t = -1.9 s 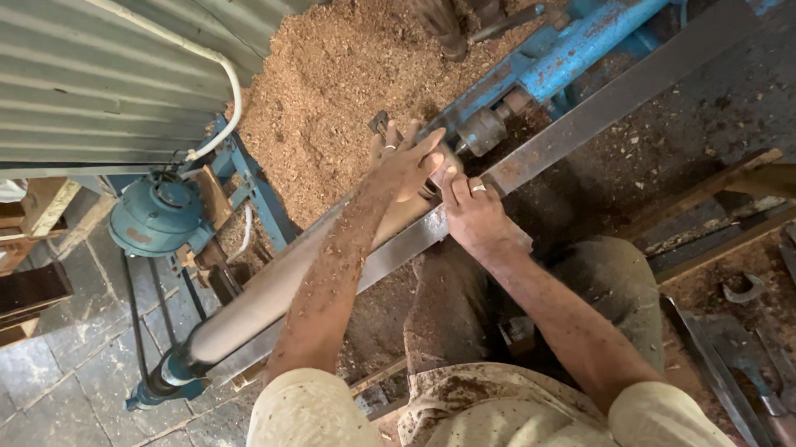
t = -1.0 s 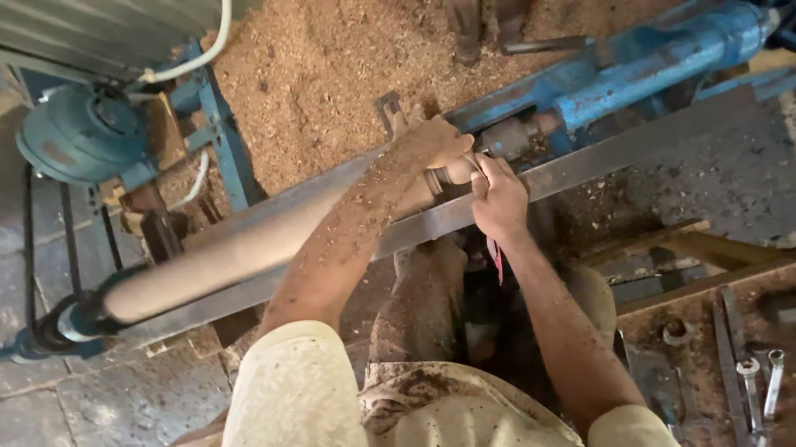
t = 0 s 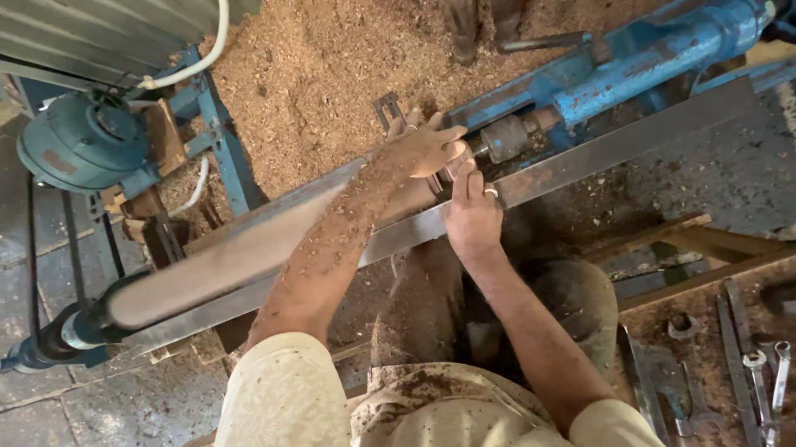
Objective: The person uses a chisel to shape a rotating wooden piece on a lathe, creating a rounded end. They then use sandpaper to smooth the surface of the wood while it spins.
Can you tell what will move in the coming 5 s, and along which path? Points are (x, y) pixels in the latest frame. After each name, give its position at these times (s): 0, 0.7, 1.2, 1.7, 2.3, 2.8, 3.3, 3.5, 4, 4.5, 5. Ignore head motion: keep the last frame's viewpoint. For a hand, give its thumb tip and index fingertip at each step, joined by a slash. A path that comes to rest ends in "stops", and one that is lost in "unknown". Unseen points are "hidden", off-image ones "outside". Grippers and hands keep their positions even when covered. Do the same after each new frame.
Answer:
sandpaper strip with red end: (463, 168) (461, 167) (459, 170) (500, 234) (473, 169) (470, 169) (469, 168) (470, 167) (469, 169) (491, 222) (489, 206)
left hand: (461, 148)/(463, 130) (464, 147)/(459, 134) (451, 155)/(452, 147) (483, 129)/(469, 122) (463, 145)/(466, 141) (468, 148)/(471, 130) (463, 146)/(473, 125) (463, 146)/(471, 123) (454, 152)/(467, 125) (473, 140)/(464, 145) (462, 151)/(464, 133)
right hand: (456, 202)/(470, 160) (459, 194)/(471, 160) (456, 203)/(459, 172) (484, 179)/(481, 162) (474, 198)/(477, 167) (471, 195)/(479, 165) (473, 195)/(480, 166) (472, 194)/(479, 165) (473, 192)/(478, 164) (485, 182)/(484, 160) (480, 168)/(485, 174)

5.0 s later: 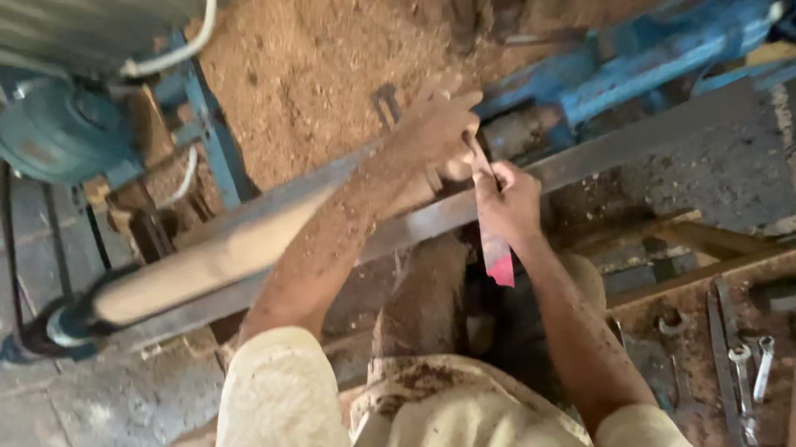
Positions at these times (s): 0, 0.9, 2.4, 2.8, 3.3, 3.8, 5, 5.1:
sandpaper strip with red end: (490, 214) (472, 211) (482, 192) (519, 257) (524, 258) (477, 184) (479, 182) (480, 176)
left hand: (463, 157)/(467, 139) (450, 168)/(468, 140) (477, 183)/(475, 172) (472, 178)/(468, 164) (473, 180)/(463, 143) (472, 157)/(454, 154) (477, 155)/(455, 156) (478, 162)/(462, 155)
right hand: (481, 175)/(486, 181) (467, 182)/(482, 196) (462, 220)/(482, 181) (477, 220)/(493, 179) (478, 222)/(487, 186) (478, 201)/(485, 177) (482, 192)/(484, 175) (483, 192)/(485, 171)

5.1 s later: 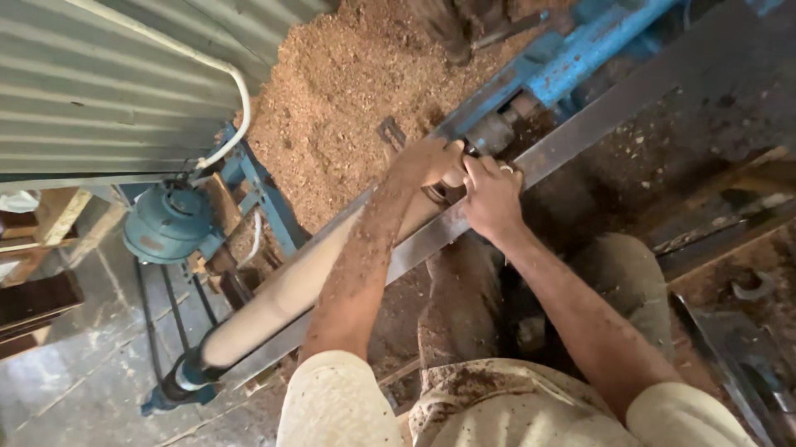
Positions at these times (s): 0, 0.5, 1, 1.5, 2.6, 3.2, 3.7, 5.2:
sandpaper strip with red end: (465, 166) (464, 166) (473, 165) (491, 192) (483, 201) (486, 199) (481, 200) (489, 197)
left hand: (462, 153)/(451, 150) (463, 156)/(452, 123) (460, 133)/(449, 145) (459, 146)/(457, 132) (457, 164)/(462, 132) (470, 141)/(472, 124) (459, 161)/(459, 131) (466, 145)/(473, 116)
right hand: (467, 181)/(464, 161) (464, 192)/(465, 158) (470, 173)/(467, 151) (478, 154)/(478, 153) (477, 171)/(495, 182) (477, 166)/(491, 175) (465, 170)/(481, 177) (477, 167)/(494, 179)

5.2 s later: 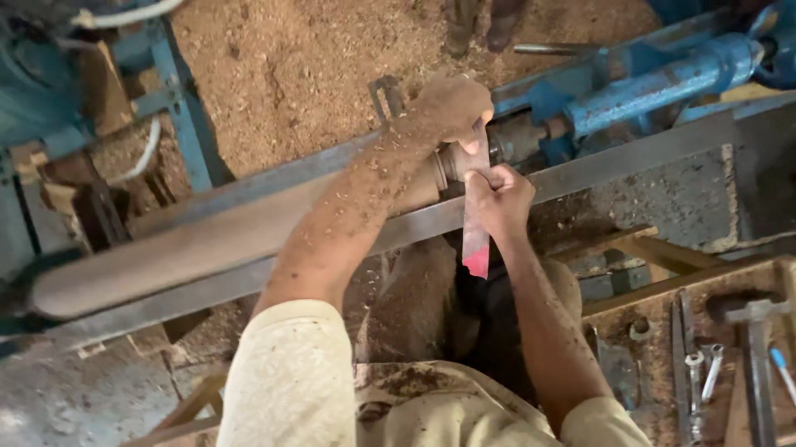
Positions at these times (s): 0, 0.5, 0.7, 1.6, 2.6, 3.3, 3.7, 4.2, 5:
sandpaper strip with red end: (476, 204) (515, 168) (531, 151) (549, 227) (523, 178) (575, 303) (629, 376) (617, 385) outside
long flat steel chisel: (616, 358) (616, 358) (616, 358) (616, 358) (616, 358) (616, 358) (616, 358) (616, 358) (564, 432)
narrow steel turning chisel: hidden hidden hidden hidden hidden hidden hidden (632, 379) (576, 430)
wide chisel with blue neck: (622, 387) (622, 387) (622, 387) (622, 387) (622, 387) (622, 387) (622, 387) (622, 387) outside
left hand: (465, 148)/(479, 121) (492, 132)/(467, 129) (485, 147)/(466, 144) (453, 160)/(446, 122) (459, 138)/(452, 96) (252, 355)/(237, 345) (301, 346)/(296, 331) (333, 359)/(324, 344) (218, 389)/(211, 378)
right hand: (473, 172)/(485, 188) (481, 176)/(481, 158) (473, 188)/(487, 147) (467, 203)/(477, 165) (481, 197)/(476, 156) (574, 271)/(573, 259) (624, 381)/(622, 372) (578, 335)/(595, 325) (574, 351)/(600, 346)

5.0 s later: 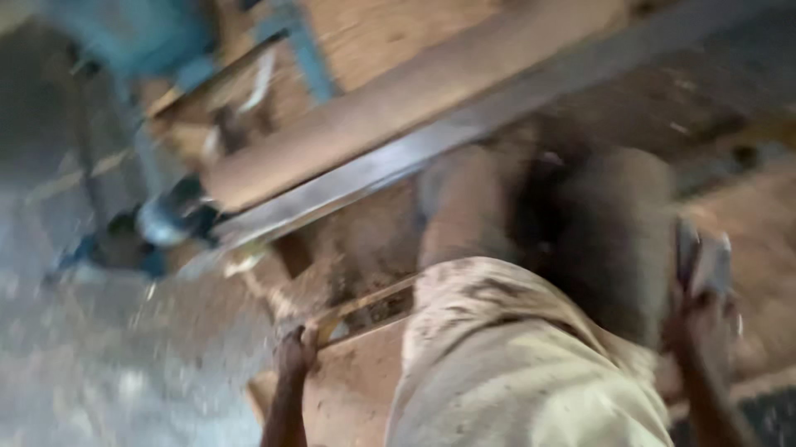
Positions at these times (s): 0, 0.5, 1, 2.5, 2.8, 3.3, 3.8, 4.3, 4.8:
sandpaper strip with red end: (711, 273) (565, 275) (560, 232) (421, 445) stops
long flat steel chisel: (687, 267) (584, 254) (578, 212) (480, 298) (489, 317) (372, 279) (327, 279) (320, 263) (306, 251)
narrow steel turning chisel: (692, 271) (579, 257) (568, 219) (455, 332) (427, 354) (347, 418) stops
wide chisel with blue neck: (719, 292) (608, 272) (592, 240) (442, 370) (374, 412) stops
left hand: (317, 320)/(305, 315) (297, 324)/(284, 325) (289, 319)/(280, 320) (266, 324)/(265, 323) (411, 356)/(440, 343) (340, 353)/(372, 311) (301, 255)/(324, 240) (296, 231)/(312, 211) (285, 224)/(296, 200)
right hand: (672, 198)/(698, 190) (577, 250)/(596, 245) (591, 231)/(609, 228) (482, 316)/(498, 305) (496, 326)/(488, 322) (412, 316)/(405, 309) (343, 310)/(346, 318) (331, 297)/(336, 265) (323, 287)/(325, 255)

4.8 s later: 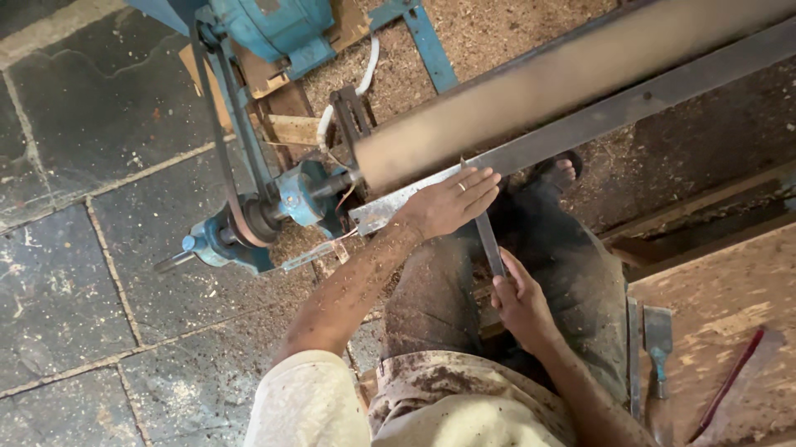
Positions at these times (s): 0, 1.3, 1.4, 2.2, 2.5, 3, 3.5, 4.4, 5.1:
long flat steel chisel: (488, 238) (476, 224) (477, 225) (467, 227) (465, 229) (465, 225) (466, 222) (504, 214) (445, 253)
left hand: (468, 211)/(494, 187) (454, 192)/(481, 170) (453, 191)/(480, 169) (440, 190)/(463, 166) (435, 192)/(459, 167) (431, 192)/(451, 168) (429, 193)/(446, 165) (371, 274)/(356, 251) (432, 217)/(452, 191)
right hand: (495, 279)/(494, 250) (488, 263)/(483, 234) (489, 262)/(484, 234) (482, 263)/(477, 234) (481, 264)/(475, 234) (484, 260)/(480, 231) (489, 252)/(482, 224) (501, 252)/(501, 223) (453, 282)/(457, 252)

